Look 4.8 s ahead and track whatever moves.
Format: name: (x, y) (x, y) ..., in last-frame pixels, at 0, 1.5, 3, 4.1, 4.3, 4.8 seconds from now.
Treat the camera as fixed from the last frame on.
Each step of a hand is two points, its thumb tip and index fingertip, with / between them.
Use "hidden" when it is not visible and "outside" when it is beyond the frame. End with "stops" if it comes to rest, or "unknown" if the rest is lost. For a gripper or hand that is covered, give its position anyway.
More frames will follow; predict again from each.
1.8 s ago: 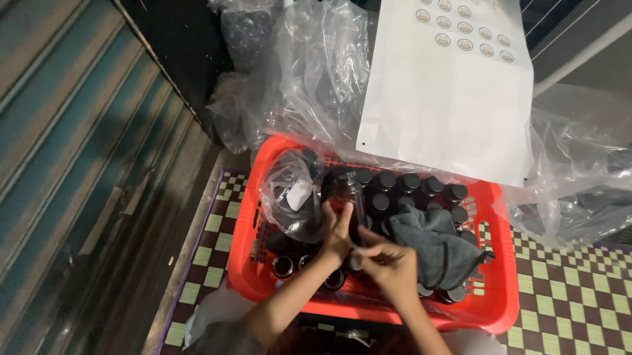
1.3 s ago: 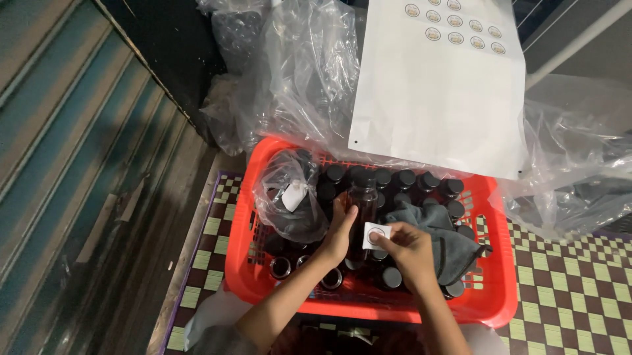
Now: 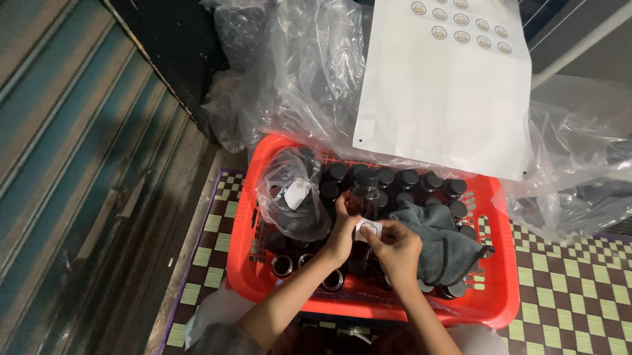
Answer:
left hand: (364, 215)/(354, 188) (364, 224)/(357, 190) (371, 220)/(367, 192) (377, 222)/(358, 189) (375, 227)/(354, 190) (365, 219)/(362, 190)
right hand: (364, 231)/(374, 226) (365, 228)/(375, 225) (366, 221)/(372, 204) (387, 219)/(380, 202) (396, 222)/(378, 203) (395, 223)/(379, 202)

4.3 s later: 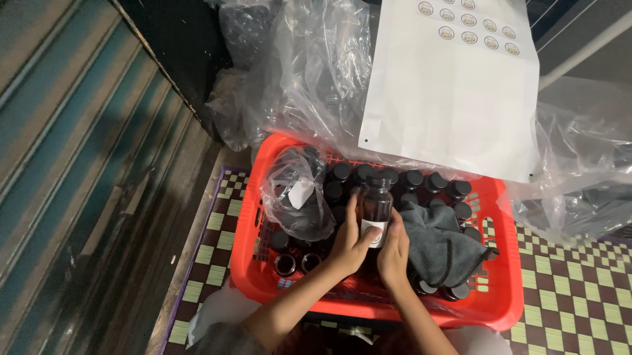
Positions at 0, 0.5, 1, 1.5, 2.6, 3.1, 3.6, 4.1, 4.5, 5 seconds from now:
dark bottle with black cap: (374, 222) (379, 223) (385, 225) (388, 226) (372, 223) (374, 224) (370, 231) (371, 211) (358, 199) (368, 214)
white sticker with round logo: (372, 234) (377, 236) (382, 236) (389, 234) (370, 227) (369, 233) (367, 239) (367, 221) (348, 204) hidden
grey cleaning cloth: (444, 245) (444, 245) (444, 245) (444, 245) (425, 227) (382, 232) (391, 229) (393, 234) (371, 236) (379, 229)
left hand: (379, 227)/(358, 190) (369, 218)/(366, 190) (377, 227)/(366, 195) (379, 228)/(372, 198) (368, 225)/(374, 210) (365, 230)/(370, 217) (389, 253)/(380, 221) (383, 223)/(375, 203) (356, 208)/(355, 186) (351, 212)/(363, 225)
right hand: (400, 222)/(382, 203) (399, 223)/(383, 202) (403, 221)/(386, 203) (406, 220)/(391, 207) (414, 231)/(424, 203) (350, 264)/(346, 231) (393, 230)/(398, 199) (390, 229)/(399, 206) (367, 253)/(374, 222) (368, 245)/(372, 212)

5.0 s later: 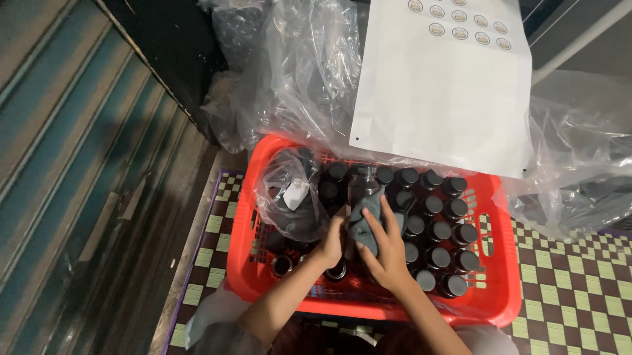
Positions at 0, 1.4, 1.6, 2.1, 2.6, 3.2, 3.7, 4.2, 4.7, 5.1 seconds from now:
dark bottle with black cap: (361, 212) (353, 210) (349, 204) (349, 198) (352, 205) (356, 201) (365, 205) (378, 218) (377, 230) (378, 234)
grey cleaning cloth: (370, 227) (368, 235) (375, 237) (387, 235) (389, 226) (386, 230) (381, 238) (394, 235) (411, 222) (402, 225)
left hand: (345, 211)/(357, 223) (341, 203)/(350, 197) (344, 203)/(333, 184) (373, 221)/(323, 184) (379, 226)/(336, 192) (375, 222)/(338, 187) (374, 227)/(351, 192) (375, 238)/(366, 202) (381, 244)/(378, 211) (382, 247)/(379, 213)
right hand: (360, 243)/(364, 210) (345, 260)/(366, 213) (351, 254)/(372, 213) (364, 217)/(370, 214) (370, 219)/(373, 213) (367, 218)/(376, 212) (373, 235)/(379, 210) (391, 238)/(410, 205) (386, 262)/(405, 231) (382, 235)/(410, 205)

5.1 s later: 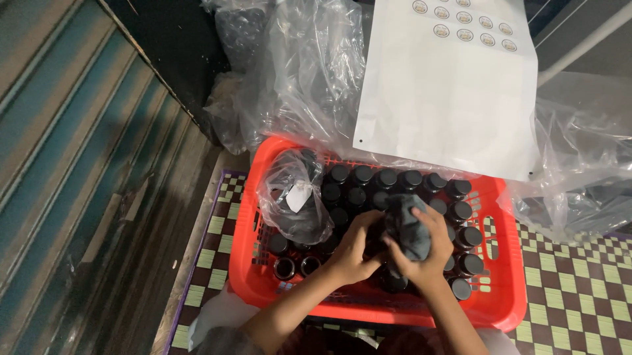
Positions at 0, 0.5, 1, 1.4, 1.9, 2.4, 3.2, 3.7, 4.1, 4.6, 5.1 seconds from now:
dark bottle with black cap: (382, 237) (384, 225) (380, 225) (384, 224) (379, 222) (375, 222) (374, 217) (366, 219) (382, 219) (377, 218) (358, 209)
grey cleaning cloth: (408, 229) (405, 239) (400, 231) (401, 244) (392, 243) (392, 241) (382, 244) (381, 247) (393, 241) (389, 247) (377, 244)
left hand: (386, 250)/(384, 216) (382, 245)/(369, 200) (379, 249)/(376, 203) (380, 251)/(371, 200) (370, 249)/(362, 200) (370, 248)/(363, 191) (370, 241)/(362, 203) (386, 242)/(350, 205) (378, 235)/(368, 208) (377, 234)/(367, 208) (375, 214)/(342, 198)
right hand: (387, 238)/(415, 208) (376, 244)/(407, 208) (396, 254)/(425, 215) (418, 227)/(397, 211) (400, 221)/(389, 218) (376, 260)/(405, 199) (394, 230)/(390, 211) (396, 222)/(384, 227) (404, 239)/(411, 201) (397, 219)/(391, 213) (378, 227)/(372, 209)

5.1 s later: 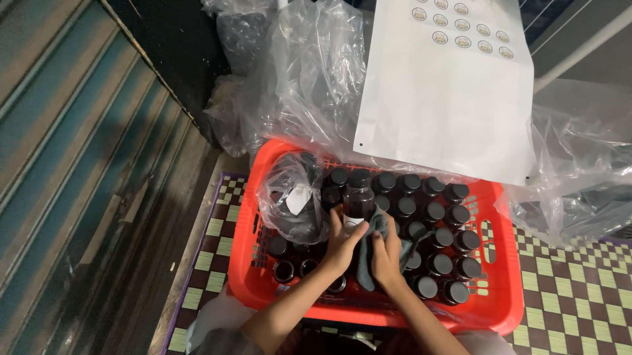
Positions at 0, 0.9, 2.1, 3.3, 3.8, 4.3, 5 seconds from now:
dark bottle with black cap: (357, 212) (345, 206) (368, 215) (364, 212) (377, 233) (366, 225) (372, 237)
grey cleaning cloth: (375, 247) (377, 244) (383, 243) (378, 243) (397, 229) (389, 231) (390, 218)
left hand: (374, 216)/(341, 200) (356, 221)/(340, 199) (370, 222)/(362, 203) (364, 219)/(357, 212) (366, 224)/(366, 247) (371, 221)/(371, 199) (368, 221)/(373, 224)
right hand: (377, 230)/(371, 212) (380, 225)/(373, 203) (391, 236)/(397, 213) (374, 257)/(380, 231) (402, 236)/(407, 212) (387, 240)/(385, 217) (381, 243)/(392, 214)

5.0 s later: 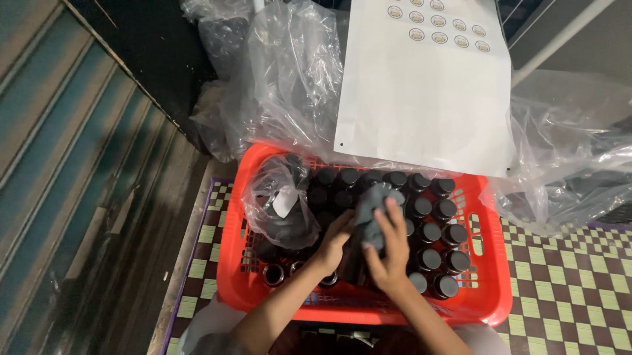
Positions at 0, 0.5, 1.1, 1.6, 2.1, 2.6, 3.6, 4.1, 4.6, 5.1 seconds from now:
dark bottle with black cap: (359, 237) (354, 217) (336, 209) (342, 214) (368, 257) (370, 252) (374, 243) (348, 216) (354, 224) (340, 213)
grey cleaning cloth: (374, 217) (371, 242) (370, 246) (427, 210) (398, 224) (404, 227) (407, 228) (355, 239) (370, 229) (365, 264)
left hand: (355, 220)/(360, 224) (369, 238)/(355, 213) (346, 215)/(330, 184) (333, 208)/(339, 187) (372, 240)/(371, 206) (383, 255)/(371, 205) (380, 263)/(373, 202) (348, 224)/(344, 196) (345, 211)/(352, 186) (351, 221)/(336, 191)
right hand: (367, 242)/(377, 213) (371, 228)/(375, 205) (346, 235)/(353, 232) (433, 198)/(452, 190) (377, 237)/(395, 201) (383, 221)/(399, 215) (392, 223)/(405, 222) (348, 276)/(346, 243) (371, 232)/(374, 202) (361, 227)/(343, 227)

